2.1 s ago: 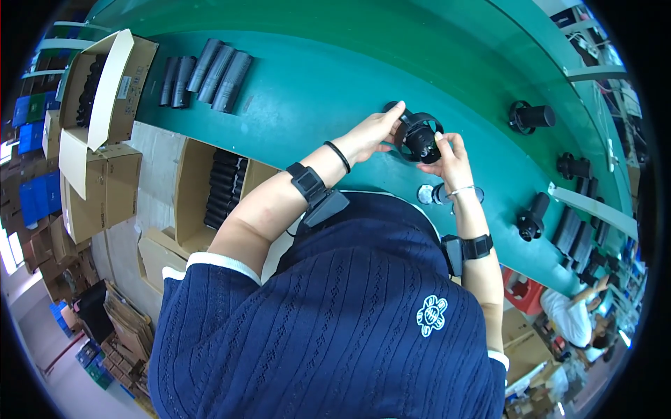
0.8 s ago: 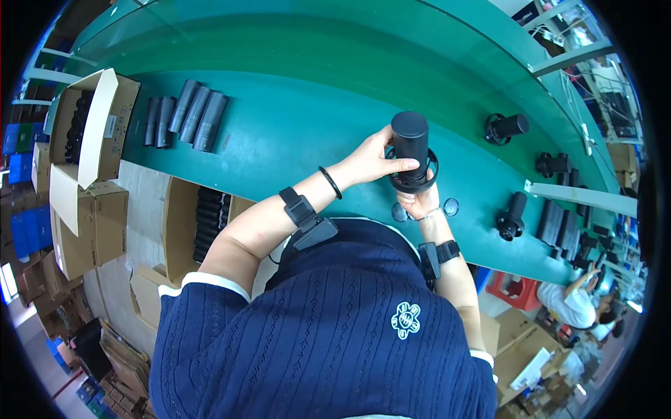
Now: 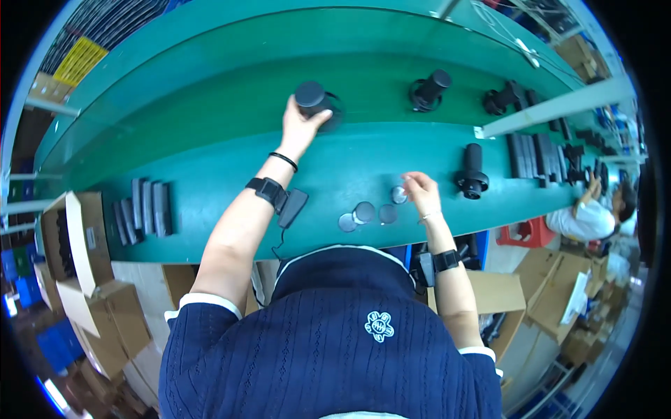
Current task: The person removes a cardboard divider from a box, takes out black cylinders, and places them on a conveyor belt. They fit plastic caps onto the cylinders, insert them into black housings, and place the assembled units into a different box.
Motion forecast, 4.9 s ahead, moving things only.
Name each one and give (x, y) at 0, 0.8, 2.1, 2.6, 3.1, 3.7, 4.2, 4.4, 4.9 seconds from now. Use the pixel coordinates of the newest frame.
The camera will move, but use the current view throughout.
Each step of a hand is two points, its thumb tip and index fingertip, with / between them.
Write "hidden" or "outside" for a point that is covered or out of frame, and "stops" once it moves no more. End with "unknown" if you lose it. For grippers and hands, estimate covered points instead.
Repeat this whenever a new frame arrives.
black cylindrical housing with ring bracket: (472, 173) (361, 161) (310, 194) (311, 189) (307, 188) (308, 182) (306, 176) (307, 174) (325, 163)
left hand: (328, 114)/(310, 93) (340, 156)/(350, 165) (301, 172)/(305, 181) (305, 165)/(309, 176) (308, 163)/(307, 176) (289, 172)/(301, 183) (281, 173)/(293, 185) (279, 171)/(290, 181) (305, 178)/(295, 143)
right hand: (410, 175)/(407, 174) (388, 171)/(392, 171) (310, 217)/(295, 199) (319, 211)/(299, 206) (311, 205)/(293, 195) (306, 187)/(304, 175) (315, 164)/(314, 168) (324, 163)/(317, 169) (338, 161)/(317, 171)

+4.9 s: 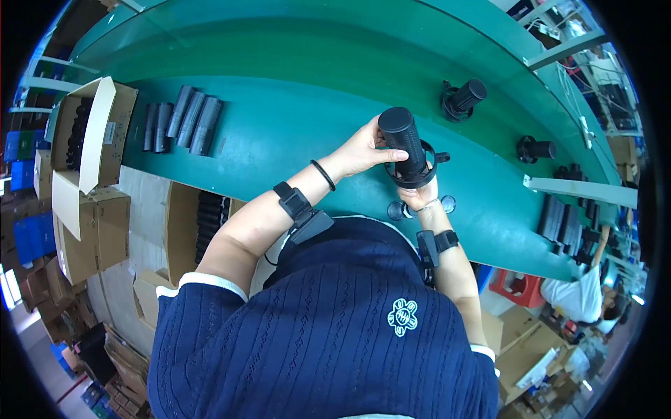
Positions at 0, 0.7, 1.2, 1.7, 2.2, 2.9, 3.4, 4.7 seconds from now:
black cylindrical housing with ring bracket: (407, 149) (404, 154) (394, 146) (383, 161) (378, 164) (380, 157) (377, 156) (405, 63)
left hand: (405, 156)/(402, 119) (393, 160)/(402, 128) (376, 132)/(381, 136) (387, 132)/(385, 146) (390, 130)/(378, 146) (386, 117)/(378, 140) (373, 143)/(380, 158) (411, 77)/(403, 52)
right hand: (422, 153)/(400, 153) (433, 161)/(416, 156) (413, 166)/(416, 158) (385, 174)/(401, 153) (387, 187)/(374, 169) (388, 175)/(386, 154) (382, 171)/(387, 149) (401, 306)/(400, 301)

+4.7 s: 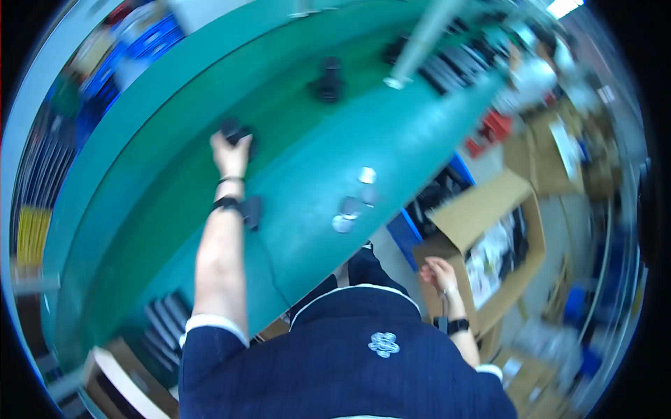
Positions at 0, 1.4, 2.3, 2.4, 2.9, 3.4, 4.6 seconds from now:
black cylindrical housing with ring bracket: (235, 136) (305, 111) stops
black cylindrical housing with ring bracket: hidden (514, 262) (501, 236) (498, 233) (481, 230) (450, 225) (292, 225)
black cylindrical housing with ring bracket: hidden (525, 226) (514, 217) (515, 216) (515, 225) (530, 224) (376, 142)
black cylindrical housing with ring bracket: hidden (527, 255) (521, 250) (522, 249) (525, 247) (545, 243) (411, 118)
left hand: (250, 136)/(227, 128) (501, 255)/(503, 250) (495, 249)/(487, 229) (493, 247)/(485, 226) (482, 242)/(471, 222) (457, 228)/(438, 203) (288, 208)/(278, 209)
right hand: (434, 261)/(430, 259) (505, 274)/(515, 270) (526, 234)/(525, 235) (528, 235)/(526, 237) (520, 226)/(525, 235) (537, 226)/(538, 232) (387, 133)/(392, 113)

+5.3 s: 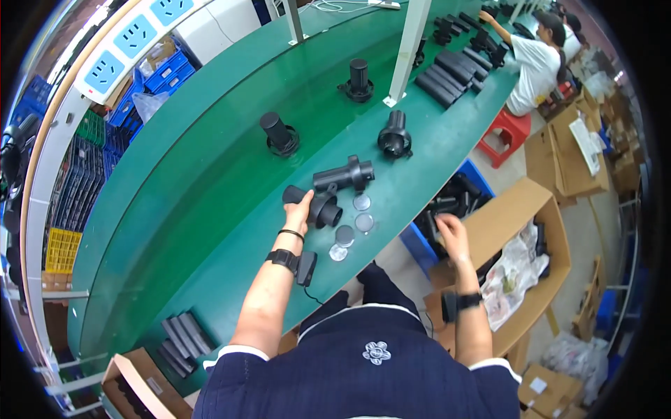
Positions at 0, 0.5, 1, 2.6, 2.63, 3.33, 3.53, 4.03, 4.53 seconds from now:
left hand: (310, 192)/(294, 202) (333, 247)/(324, 236) (471, 377)/(468, 377) (439, 366)/(425, 370) (439, 367)/(426, 370) (452, 368)/(442, 363) (456, 372)/(448, 361) (460, 369)/(452, 359) (463, 371)/(457, 360)
right hand: (438, 225)/(437, 221) (421, 359)/(425, 355) (414, 409)/(416, 407) (478, 356)/(485, 351) (477, 356)/(485, 352) (469, 367)/(477, 352) (467, 373)/(470, 360) (464, 377)/(461, 368) (464, 382)/(458, 377)

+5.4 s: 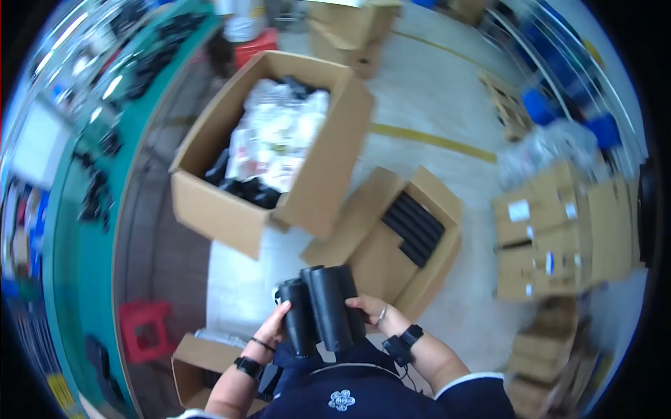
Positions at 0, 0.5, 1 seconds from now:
bunch of black cylinders: (321, 308) (169, 278) (93, 256)
left hand: (290, 301)/(300, 298) (128, 285)/(148, 271) (72, 273)/(79, 264)
right hand: (349, 301)/(335, 299) (174, 255)/(179, 259) (95, 237)/(97, 234)

